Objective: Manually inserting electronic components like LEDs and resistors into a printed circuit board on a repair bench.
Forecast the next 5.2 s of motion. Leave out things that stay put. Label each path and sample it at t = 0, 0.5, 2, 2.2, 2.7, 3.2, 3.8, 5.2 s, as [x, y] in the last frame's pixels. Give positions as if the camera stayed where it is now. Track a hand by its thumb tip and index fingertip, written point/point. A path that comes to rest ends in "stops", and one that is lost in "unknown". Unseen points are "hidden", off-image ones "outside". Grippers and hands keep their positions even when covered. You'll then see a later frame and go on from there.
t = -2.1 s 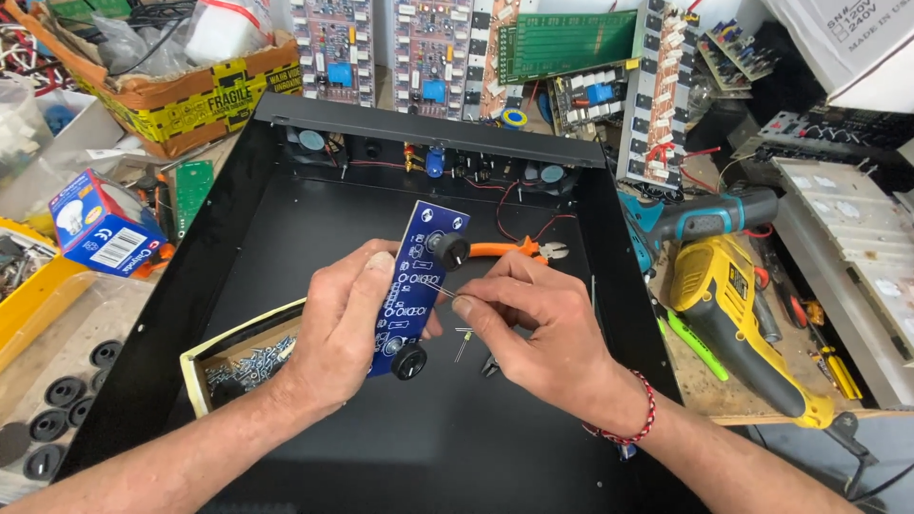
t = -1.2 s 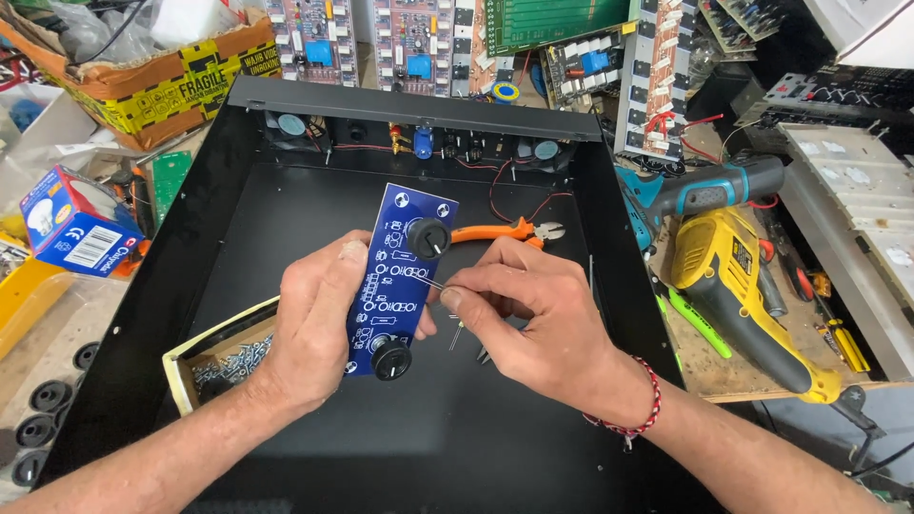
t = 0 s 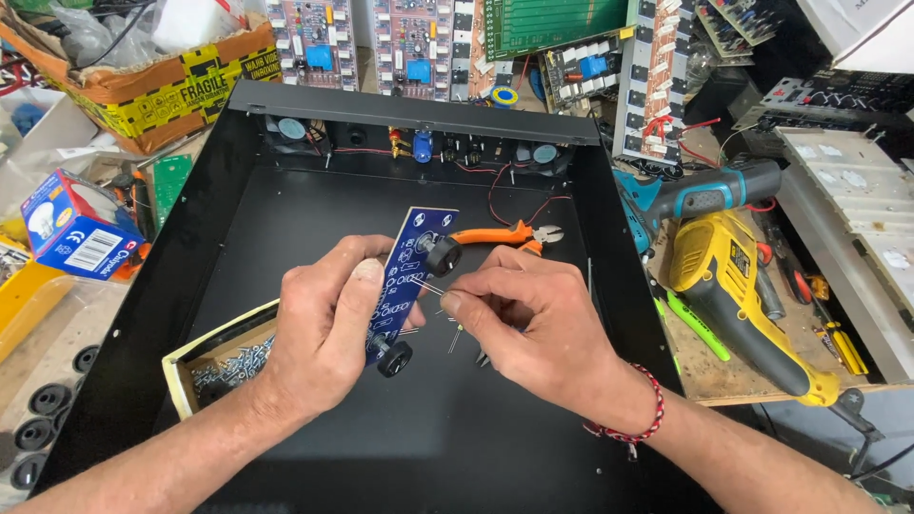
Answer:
red LED: [434, 288] [434, 292] [418, 275] [417, 276] [421, 282] stops
left hand: [375, 264]/[413, 264] [375, 266]/[413, 264] [350, 234]/[418, 280] [349, 238]/[415, 266] [352, 244]/[418, 266] [353, 245]/[414, 277] stops
right hand: [450, 302]/[446, 306] [448, 303]/[446, 302] [451, 314]/[438, 296] [450, 316]/[448, 310] [455, 313]/[444, 313] [450, 312]/[442, 308] [438, 317]/[436, 308] [449, 325]/[446, 319]

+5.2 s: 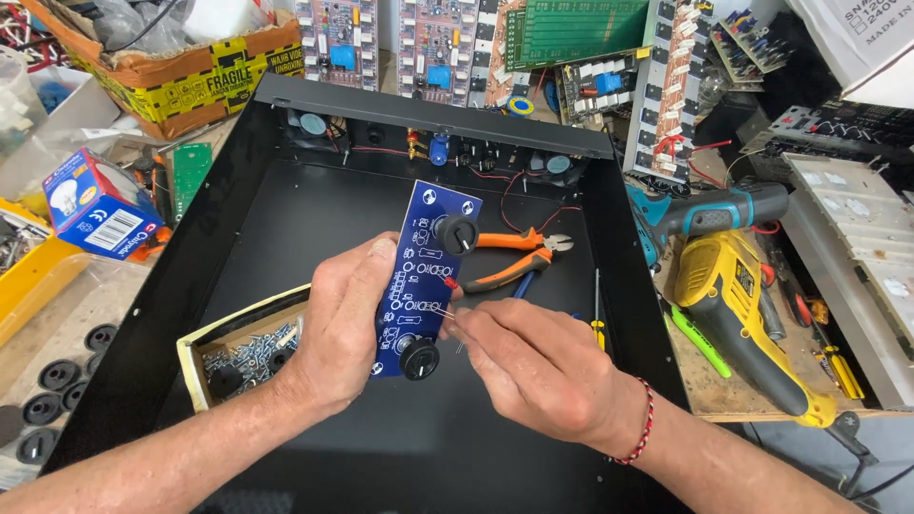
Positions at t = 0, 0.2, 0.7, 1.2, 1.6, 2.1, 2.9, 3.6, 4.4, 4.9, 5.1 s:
blue circuit board with two black knobs: [424, 280] [425, 280] [426, 283] [431, 288] [430, 287] [398, 253] [392, 254] [382, 241] [383, 243] stops
red LED: [450, 281] [451, 281] [452, 286] [459, 294] [457, 293] [423, 262] [419, 256] [404, 236] stops
red LED: [447, 314] [445, 316] [444, 317] [444, 323] [430, 309] [415, 294] [414, 292] [401, 275] stops
yellow LED: hidden hidden hidden hidden hidden [474, 322] [457, 298] [433, 264] [431, 268] [423, 272] [421, 272]
left hand: [390, 240]/[441, 282] [391, 240]/[442, 282] [392, 246]/[446, 280] [400, 257]/[457, 274] [398, 251]/[448, 281] [375, 216]/[410, 255] [365, 210]/[412, 252] [344, 194]/[418, 253] [341, 197]/[415, 241] [348, 200]/[419, 259] [350, 203]/[421, 259]
right hand: [473, 325]/[472, 319] [467, 326]/[467, 319] [460, 326]/[467, 317] [456, 334]/[461, 321] [452, 341]/[458, 322] [503, 301]/[508, 314] [491, 306]/[502, 304] [450, 277]/[439, 273] [453, 267]/[442, 265] [458, 276]/[448, 285] [463, 272]/[449, 284]

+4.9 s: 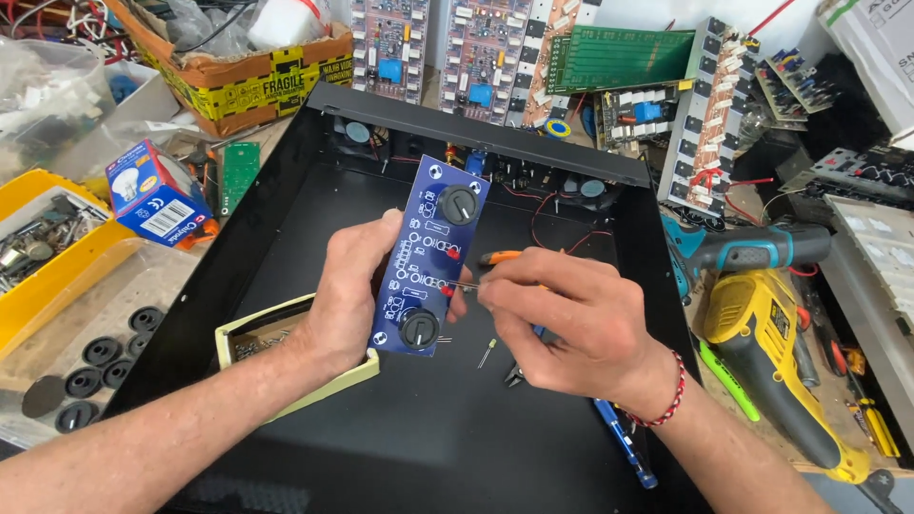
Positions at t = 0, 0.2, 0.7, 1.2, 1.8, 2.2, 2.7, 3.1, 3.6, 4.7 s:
left hand: [400, 209]/[460, 271] [401, 212]/[462, 272] [399, 210]/[455, 262] [402, 212]/[455, 261] [405, 216]/[453, 258] [405, 215]/[453, 253] [400, 214]/[453, 255] [407, 216]/[452, 253] [398, 212]/[459, 259] [394, 215]/[458, 260]
right hand: [499, 291]/[490, 299] [504, 288]/[491, 298] [499, 295]/[487, 301] [499, 301]/[488, 305] [499, 308]/[487, 312] [495, 306]/[483, 315] [494, 298]/[486, 308] [492, 293]/[484, 303] [480, 290]/[472, 295] [481, 296]/[474, 298]

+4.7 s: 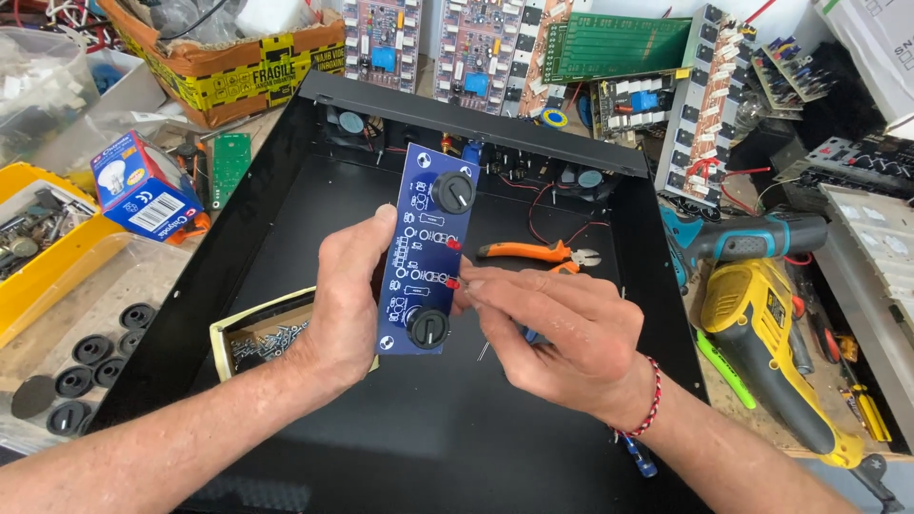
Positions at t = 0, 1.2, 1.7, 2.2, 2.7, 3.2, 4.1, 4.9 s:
red LED: [453, 244] [455, 248] [454, 249] [464, 262] [445, 240] [458, 259] stops
red LED: [451, 283] [454, 288] [452, 288] [455, 302] [440, 280] [446, 298] stops
yellow LED: [463, 281] [466, 285] [462, 289] [464, 295] [459, 286] [464, 305] stops
yellow LED: [489, 346] [489, 346] [489, 346] [489, 346] [489, 346] [488, 345] [496, 252] [494, 253]
left hand: [392, 207]/[457, 252] [392, 207]/[459, 249] [396, 212]/[453, 255] [400, 215]/[457, 264] [379, 203]/[442, 238] [403, 211]/[457, 259] [404, 210]/[459, 249] [402, 210]/[461, 247]
right hand: [482, 288]/[476, 291] [486, 289]/[482, 295] [481, 296]/[480, 299] [471, 302]/[472, 305] [525, 261]/[501, 263] [521, 332]/[515, 338] [511, 263]/[510, 253] [532, 257]/[513, 263]

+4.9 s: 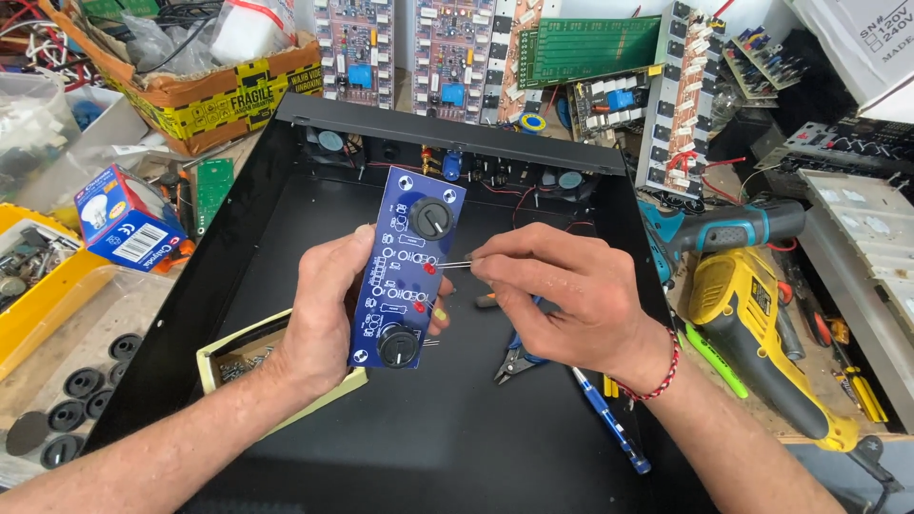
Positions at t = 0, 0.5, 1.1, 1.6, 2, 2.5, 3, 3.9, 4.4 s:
blue circuit board with two black knobs: [407, 270] [407, 270] [410, 271] [413, 274] [414, 274] [402, 264] [384, 243] [394, 253] [395, 253]
red LED: [430, 268] [430, 268] [431, 270] [437, 275] [439, 274] [427, 261] [411, 241] [420, 249] [420, 250]
red LED: [420, 307] [420, 305] [423, 308] [428, 311] [429, 312] [421, 297] [407, 276] [413, 286] [413, 287]
yellow LED: [440, 313] [440, 311] [441, 314] [446, 318] [449, 319] [439, 303] [422, 282] [431, 293] [431, 294]
yellow LED: [460, 264] [459, 264] [458, 263] [456, 275] [451, 275] [447, 265] [429, 245] [439, 254] [441, 257]
left hand: [370, 228]/[435, 258] [369, 228]/[434, 260] [372, 230]/[437, 261] [382, 230]/[438, 267] [381, 230]/[437, 274] [372, 221]/[427, 263] [350, 205]/[404, 250] [359, 211]/[419, 249] [359, 212]/[419, 249]
right hand: [501, 265]/[482, 272] [496, 267]/[482, 272] [487, 271]/[480, 270] [475, 289]/[472, 280] [469, 284]/[461, 280] [479, 264]/[473, 256] [426, 343]/[439, 346] [432, 353]/[428, 364] [494, 345]/[453, 345]

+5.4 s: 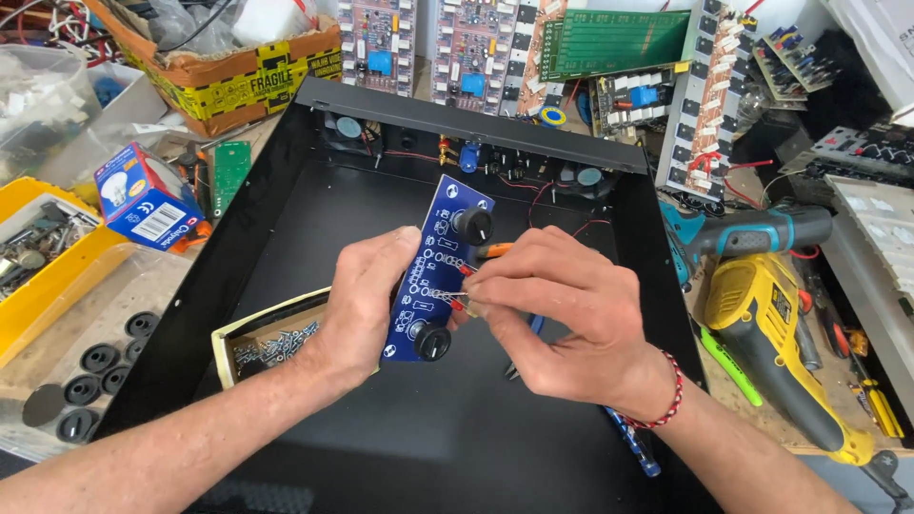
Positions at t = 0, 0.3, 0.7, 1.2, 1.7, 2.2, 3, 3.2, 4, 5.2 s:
blue circuit board with two black knobs: [437, 271] [438, 273] [439, 273] [438, 271] [438, 272] [436, 271] [425, 252] [392, 222] [407, 235] [421, 258]
red LED: [466, 270] [467, 272] [468, 272] [466, 270] [467, 271] [465, 269] [453, 255] [419, 220] [431, 236] [447, 256]
red LED: [457, 304] [459, 308] [458, 309] [456, 309] hidden hidden [446, 289] [414, 254] [424, 271] [437, 291]
yellow LED: [473, 313] [473, 315] hidden hidden hidden hidden [463, 297] [432, 260] [442, 279] [453, 300]
yellow LED: hidden hidden [482, 276] [485, 276] [484, 275] [484, 273] [471, 259] [438, 223] [452, 241] [466, 262]
green LED: [456, 294] [458, 292] [449, 295] [447, 303] [445, 306] [441, 305] [434, 291] [404, 257] [412, 274] [423, 292]
left hand: [418, 230]/[455, 270] [420, 233]/[457, 270] [420, 232]/[448, 276] [414, 229]/[448, 271] [417, 232]/[451, 279] [414, 231]/[455, 273] [397, 215]/[421, 260] [358, 183]/[414, 221] [370, 195]/[428, 234] [396, 209]/[446, 250]
right hand: [476, 294]/[475, 299] [484, 289]/[477, 301] [471, 305]/[464, 310] [462, 322]/[468, 329] [462, 323]/[460, 327] [458, 331]/[460, 330] [478, 318]/[472, 314] [514, 232]/[503, 237] [430, 351]/[427, 363] [510, 245]/[502, 238]

